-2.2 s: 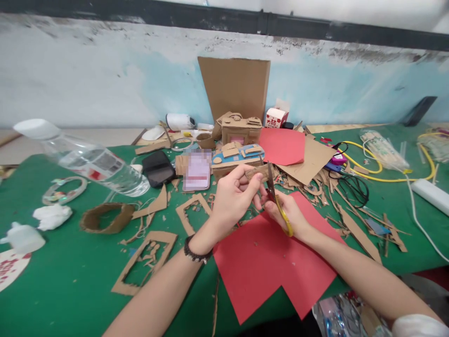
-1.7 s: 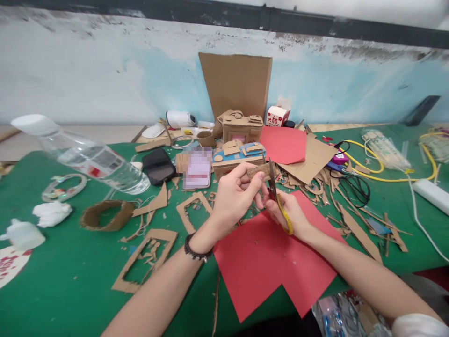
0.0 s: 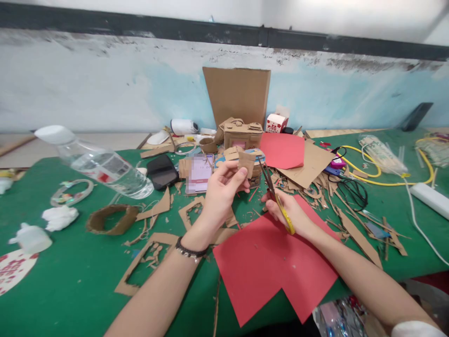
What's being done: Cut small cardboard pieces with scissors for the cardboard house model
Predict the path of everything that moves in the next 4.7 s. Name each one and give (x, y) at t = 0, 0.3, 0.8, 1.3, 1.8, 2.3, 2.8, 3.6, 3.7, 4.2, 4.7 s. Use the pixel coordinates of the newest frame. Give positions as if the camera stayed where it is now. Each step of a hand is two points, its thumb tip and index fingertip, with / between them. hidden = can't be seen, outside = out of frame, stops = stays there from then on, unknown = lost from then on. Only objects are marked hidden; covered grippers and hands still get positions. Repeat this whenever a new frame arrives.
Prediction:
small brown cardboard piece: (246, 164) (245, 165) (248, 163) (253, 166) (259, 170) (263, 174) (264, 174) (264, 175) stops
left hand: (251, 170)/(242, 170) (248, 166)/(238, 171) (248, 168)/(240, 171) (253, 171)/(244, 175) (257, 174)/(253, 180) (257, 182)/(251, 193) (261, 179)/(253, 191) (260, 178)/(253, 191) (259, 178)/(253, 191) (260, 178)/(253, 192) (261, 181)/(256, 194)
right hand: (263, 200)/(265, 204) (264, 201)/(265, 203) (263, 203)/(268, 208) (259, 205)/(274, 216) (261, 203)/(275, 213) (262, 204)/(269, 213) (261, 206)/(266, 211) (260, 206)/(270, 212) (260, 205)/(271, 212) (260, 206)/(268, 214) (260, 206)/(267, 212)

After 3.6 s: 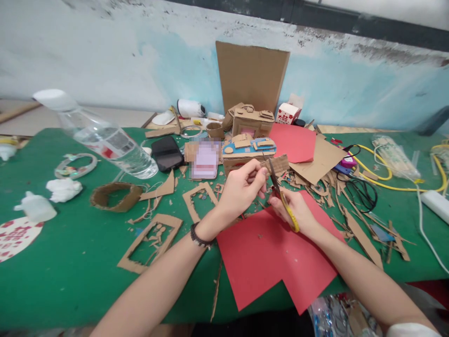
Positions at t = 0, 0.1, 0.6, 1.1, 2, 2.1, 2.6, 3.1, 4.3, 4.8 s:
scissors with yellow and red handles: (279, 192) (278, 192) (278, 191) (279, 192) (271, 194) (272, 197) (289, 206) stops
small brown cardboard piece: (276, 166) (276, 166) (277, 166) (279, 168) (241, 139) (252, 148) (275, 168) (280, 183) stops
left hand: (272, 169)/(262, 182) (271, 169)/(262, 182) (272, 169)/(262, 183) (272, 172)/(265, 186) (240, 144)/(231, 153) (253, 152)/(241, 158) (272, 174)/(264, 170) (273, 187)/(275, 173) (285, 184)/(289, 177) (283, 181)/(285, 176)
right hand: (267, 198)/(276, 205) (267, 197)/(277, 205) (267, 198)/(274, 206) (268, 198)/(273, 205) (281, 202)/(276, 192) (282, 205)/(275, 193) (290, 181)/(286, 182) (281, 187)/(285, 197) (282, 187)/(285, 194) (277, 195)/(277, 184)

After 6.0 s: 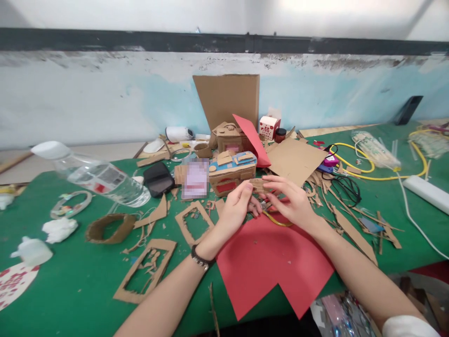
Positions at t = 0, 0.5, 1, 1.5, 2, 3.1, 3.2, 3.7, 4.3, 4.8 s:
left hand: (255, 182)/(261, 187) (255, 184)/(262, 189) (258, 183)/(262, 184) (263, 189)/(258, 178) (266, 192)/(261, 180) (258, 191)/(259, 179) (256, 191)/(260, 179) (259, 191)/(260, 178) (260, 190)/(260, 178) (262, 194)/(264, 181)
right hand: (270, 195)/(262, 186) (269, 200)/(259, 192) (268, 196)/(261, 190) (267, 197)/(264, 194) (270, 193)/(265, 188) (271, 189)/(271, 188) (270, 191)/(269, 189) (269, 193)/(264, 192) (268, 191)/(266, 184) (268, 196)/(259, 193)

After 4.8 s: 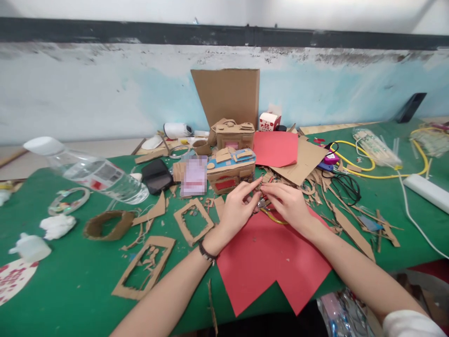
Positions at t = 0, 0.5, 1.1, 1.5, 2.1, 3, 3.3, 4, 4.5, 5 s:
left hand: (261, 192)/(264, 178) (262, 188)/(260, 174) (264, 190)/(260, 181) (262, 187)/(258, 186) (262, 191)/(259, 188) (263, 194)/(259, 194) (262, 193)/(260, 193) (262, 190)/(260, 189) (260, 186)/(258, 185) (264, 190)/(261, 188)
right hand: (268, 194)/(258, 191) (268, 188)/(263, 188) (267, 188)/(266, 176) (264, 192)/(261, 180) (262, 194)/(265, 192) (262, 199)/(264, 202) (262, 197)/(264, 197) (262, 195)/(265, 193) (265, 192)/(266, 190) (266, 188)/(267, 196)

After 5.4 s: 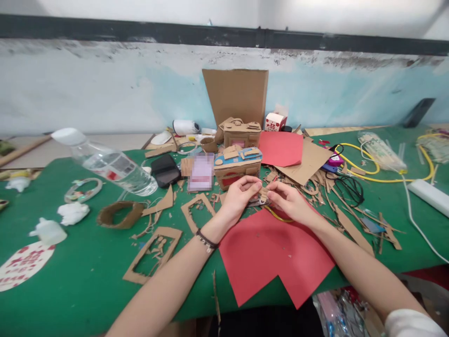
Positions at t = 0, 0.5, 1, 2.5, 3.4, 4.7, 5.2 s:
left hand: (265, 183)/(259, 183) (263, 180)/(261, 180) (267, 186)/(261, 183) (272, 192)/(269, 184) (266, 189)/(265, 187) (267, 188)/(268, 186) (267, 188)/(264, 184)
right hand: (266, 192)/(266, 195) (269, 186)/(271, 189) (269, 189)/(269, 190) (273, 187)/(270, 185) (270, 192)/(265, 190) (272, 188)/(268, 183) (270, 188)/(267, 187)

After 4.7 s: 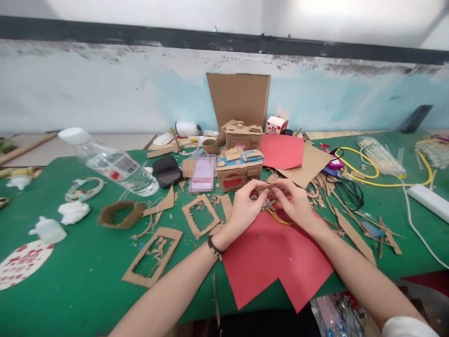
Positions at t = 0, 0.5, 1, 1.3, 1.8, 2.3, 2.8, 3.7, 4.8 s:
left hand: (268, 191)/(269, 189) (269, 191)/(266, 187) (267, 190)/(265, 187) (265, 190)/(268, 187) (261, 194)/(262, 193) (264, 195)/(268, 188) (268, 192)/(269, 188) (266, 190)/(263, 186) (259, 189)/(267, 181)
right hand: (273, 191)/(270, 186) (272, 190)/(269, 189) (273, 190)/(271, 188) (275, 192)/(270, 191) (268, 194)/(266, 195) (271, 194)/(270, 196) (272, 191)/(273, 193) (269, 193)/(266, 187) (276, 199)/(265, 199)

